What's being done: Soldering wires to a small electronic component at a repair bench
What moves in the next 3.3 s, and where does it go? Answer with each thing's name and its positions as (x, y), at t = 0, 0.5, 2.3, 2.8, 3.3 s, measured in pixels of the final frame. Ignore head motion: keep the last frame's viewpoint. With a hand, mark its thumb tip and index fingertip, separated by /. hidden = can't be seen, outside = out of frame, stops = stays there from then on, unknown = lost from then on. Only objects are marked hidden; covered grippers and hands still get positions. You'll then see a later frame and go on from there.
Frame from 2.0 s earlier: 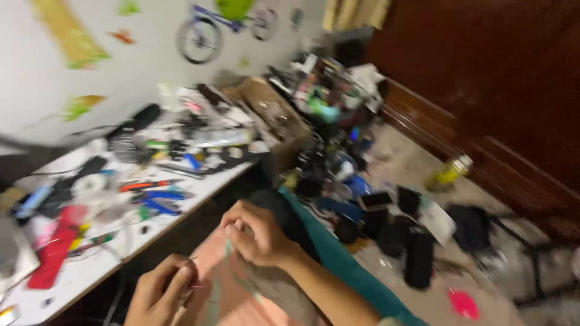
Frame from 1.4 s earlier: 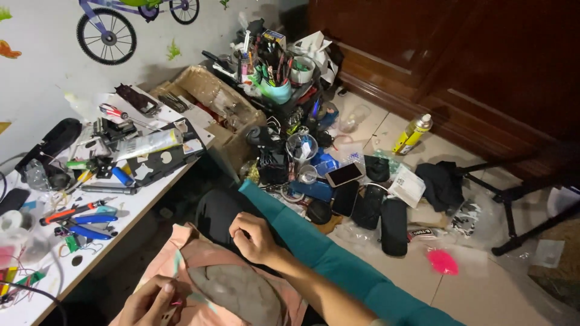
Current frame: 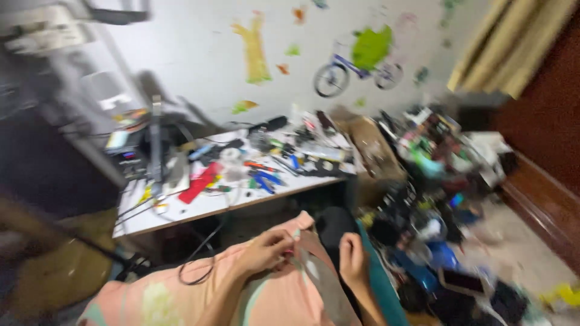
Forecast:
right hand: (346, 242)/(341, 242) (350, 245)/(341, 248) outside outside/(527, 316) (406, 270)/(406, 273)

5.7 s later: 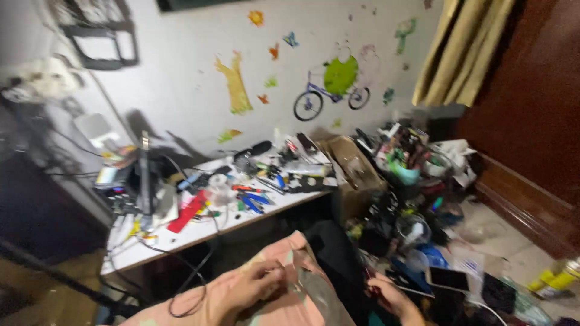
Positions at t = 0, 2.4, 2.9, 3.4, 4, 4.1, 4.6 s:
wire stripper with red handles: (372, 285) hidden (235, 166) (215, 168) (209, 196) (208, 204) (203, 202)

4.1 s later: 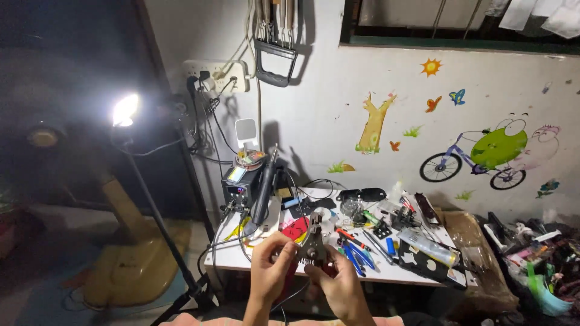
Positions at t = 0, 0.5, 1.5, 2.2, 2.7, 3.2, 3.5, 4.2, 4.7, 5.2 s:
small white component with red and black wires: (275, 256) (260, 251) hidden hidden hidden hidden hidden hidden hidden hidden
wire stripper with red handles: (314, 247) (316, 249) (299, 256) (321, 255) (312, 257) (305, 252) (308, 248) (361, 265) (363, 254) (365, 252)
left hand: (290, 240)/(294, 250) (273, 236)/(279, 236) (280, 238)/(283, 234) (301, 238)/(305, 230) (292, 236)/(297, 236) (286, 233)/(288, 231) (294, 233)/(297, 229) (358, 238)/(352, 240) (358, 229)/(356, 234) (346, 224)/(346, 229)
right hand: (306, 263)/(307, 247) (314, 261)/(304, 238) (297, 276)/(305, 248) (315, 268)/(314, 250) (309, 272)/(311, 247) (299, 261)/(302, 245) (301, 257)/(299, 244) (368, 264)/(358, 276) (373, 251)/(365, 267) (373, 250)/(356, 239)

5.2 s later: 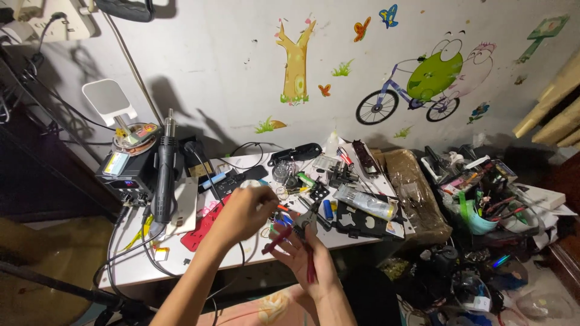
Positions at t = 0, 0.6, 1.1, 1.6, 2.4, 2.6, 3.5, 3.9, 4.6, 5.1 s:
small white component with red and black wires: hidden hidden (227, 239) (208, 259) (208, 263) (207, 264) (209, 245) (206, 227) (184, 247) (192, 253)
wire stripper with red handles: (302, 228) (285, 253) (276, 267) (269, 278) (264, 288) (261, 288) (265, 259) (269, 237) (296, 209) (361, 186)
left hand: (273, 203)/(275, 208) (255, 222)/(265, 233) (243, 237)/(250, 240) (238, 259)/(243, 262) (231, 266)/(236, 268) (229, 270)/(235, 270) (239, 241)/(241, 243) (229, 215)/(232, 219) (202, 224)/(208, 232) (197, 225)/(202, 233)
right hand: (309, 226)/(291, 214) (278, 266)/(273, 238) (269, 286)/(269, 257) (262, 295)/(255, 269) (260, 308)/(254, 266) (256, 308)/(253, 268) (255, 276)/(256, 256) (260, 248)/(254, 228) (301, 209)/(285, 206) (351, 201)/(347, 204)

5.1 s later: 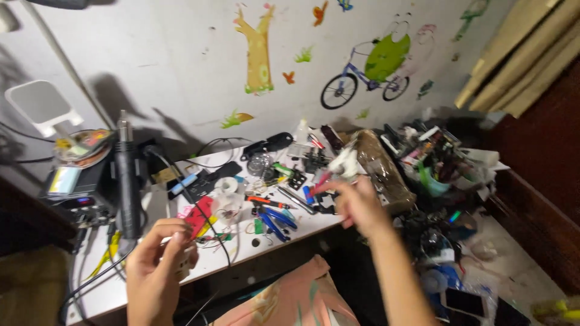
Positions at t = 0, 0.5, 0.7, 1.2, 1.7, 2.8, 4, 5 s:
small white component with red and black wires: (181, 264) (195, 267) (191, 262) (186, 270) (183, 279) (163, 277) hidden outside
wire stripper with red handles: (341, 168) (478, 199) (491, 222) hidden hidden hidden hidden hidden
left hand: (181, 234)/(188, 242) (190, 236)/(199, 245) (199, 247)/(198, 253) (178, 246)/(188, 250) (174, 246)/(185, 256) (159, 265)/(171, 271) unknown
right hand: (334, 184)/(330, 187) (475, 213)/(471, 211) (486, 231)/(484, 221) (393, 172)/(392, 163) (287, 188)/(307, 179) (325, 166)/(322, 174) (444, 203)/(447, 193) (196, 312)/(196, 301)

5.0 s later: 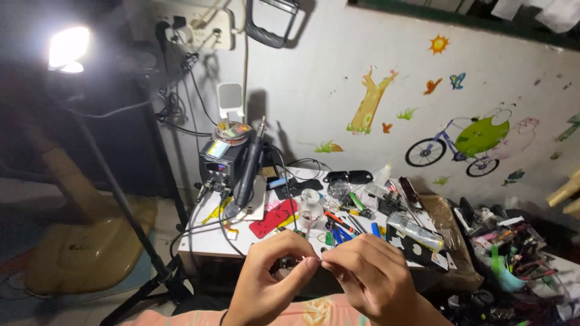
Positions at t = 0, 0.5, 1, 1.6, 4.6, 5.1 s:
small white component with red and black wires: (285, 268) (203, 252) (144, 258) (187, 240) (287, 235) (286, 230)
black corded soldering iron: (273, 151) (273, 151) (273, 151) (307, 138) hidden hidden
left hand: (316, 256)/(314, 267) (230, 232)/(234, 235) (144, 229)/(157, 234) (190, 215)/(199, 226) (302, 232)/(298, 226) (301, 225)/(299, 218)
right hand: (327, 262)/(326, 256) (286, 194)/(284, 204) (284, 157)/(276, 132) (330, 135)/(320, 130) unknown

